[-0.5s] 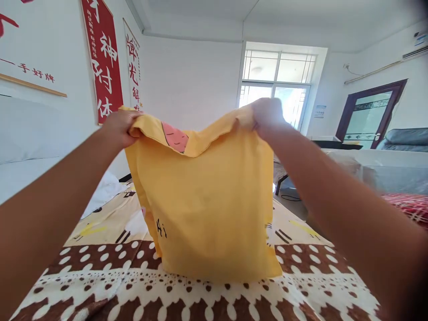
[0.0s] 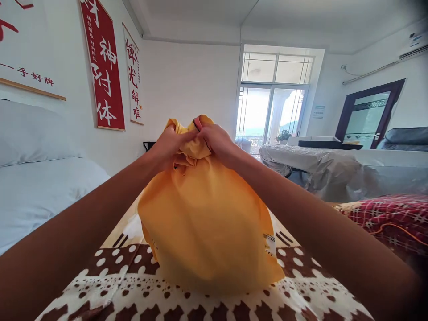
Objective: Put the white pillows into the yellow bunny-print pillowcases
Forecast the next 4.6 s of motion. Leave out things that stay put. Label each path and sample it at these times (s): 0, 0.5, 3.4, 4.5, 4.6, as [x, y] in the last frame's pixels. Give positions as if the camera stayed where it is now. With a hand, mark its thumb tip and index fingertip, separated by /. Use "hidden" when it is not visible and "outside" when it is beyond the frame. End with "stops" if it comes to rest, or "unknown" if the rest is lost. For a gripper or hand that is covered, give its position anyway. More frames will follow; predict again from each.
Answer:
yellow bunny-print pillowcase: [206, 214] [187, 189] [170, 265] [181, 253] [179, 252]
white pillow: hidden hidden [173, 226] [138, 251] [136, 250]
left hand: [199, 130]/[190, 132] [160, 108]/[160, 96] unknown
right hand: [196, 132]/[200, 134] [228, 245]/[231, 202] [239, 208]/[236, 200] [230, 221]/[232, 223] [226, 223]/[227, 229]

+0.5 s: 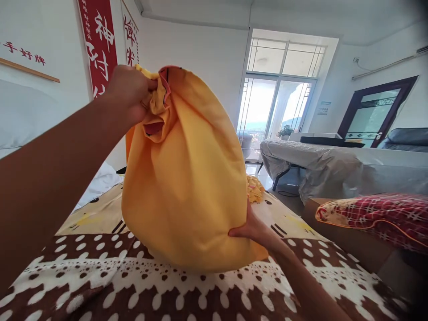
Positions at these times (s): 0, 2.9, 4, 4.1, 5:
yellow bunny-print pillowcase: [187, 178] [169, 251] [179, 241] [177, 240] [161, 227]
white pillow: hidden [172, 215] [137, 237] [135, 237] [134, 232]
right hand: [226, 234]/[231, 194] [237, 200]/[235, 192] [228, 212]/[229, 214] [224, 214]/[224, 219] [198, 184]/[199, 184]

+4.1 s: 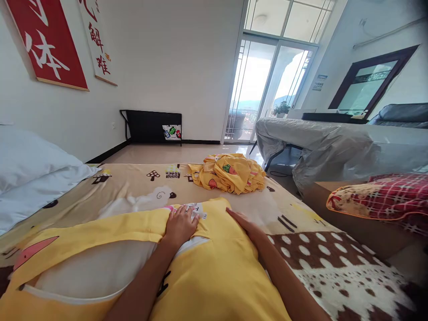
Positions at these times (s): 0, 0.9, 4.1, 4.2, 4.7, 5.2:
yellow bunny-print pillowcase: [167, 263] [135, 267] [165, 254] stops
white pillow: [100, 269] [92, 274] hidden [110, 278] [102, 287] [105, 284]
right hand: [227, 212]/[226, 217] [194, 181]/[195, 179] [219, 209]/[210, 201] [220, 209]/[212, 200] [216, 210]/[209, 203] [220, 212]/[212, 199]

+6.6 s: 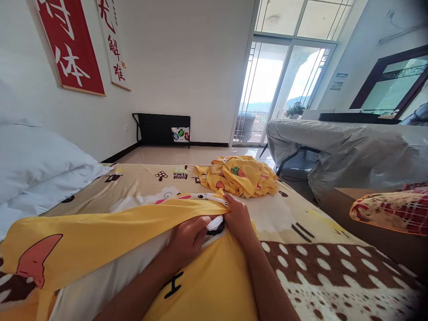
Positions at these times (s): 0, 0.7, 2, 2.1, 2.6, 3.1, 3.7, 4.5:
left hand: [206, 226]/[216, 226] [218, 239]/[224, 238] [209, 237]/[219, 224] [209, 237]/[218, 224] [209, 229]/[213, 219] [208, 232]/[219, 232] [211, 226]/[213, 225] unknown
right hand: [228, 213]/[218, 200] [220, 210]/[215, 202] [223, 215]/[221, 214] [222, 216]/[220, 213] [219, 212]/[215, 204] [218, 213]/[215, 205] [210, 216]/[211, 208] [211, 222]/[207, 215]

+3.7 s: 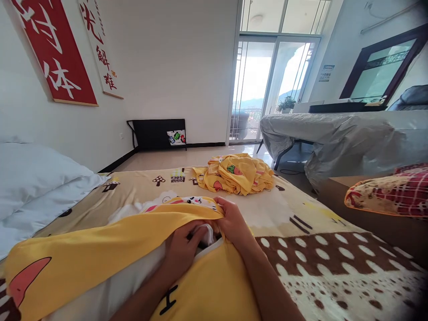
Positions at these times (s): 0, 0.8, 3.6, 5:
yellow bunny-print pillowcase: [160, 260] [160, 264] [162, 265] [141, 314]
white pillow: [107, 291] hidden [103, 297] outside
right hand: [204, 217]/[206, 209] [206, 223]/[202, 217] [209, 228]/[213, 229] [244, 143]/[235, 141]

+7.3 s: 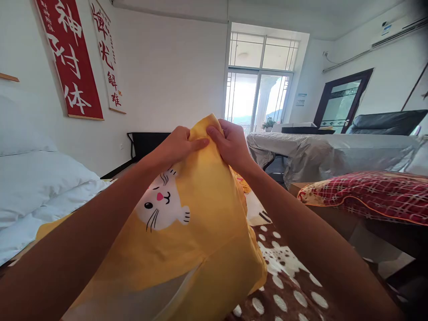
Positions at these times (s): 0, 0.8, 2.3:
yellow bunny-print pillowcase: [174, 236] [169, 237] [164, 238]
white pillow: [144, 300] [145, 301] [133, 285]
left hand: [211, 145]/[202, 149] [202, 151]/[194, 157] [191, 142]/[182, 149]
right hand: [206, 122]/[211, 135] [210, 181]/[208, 179] [231, 227]/[231, 230]

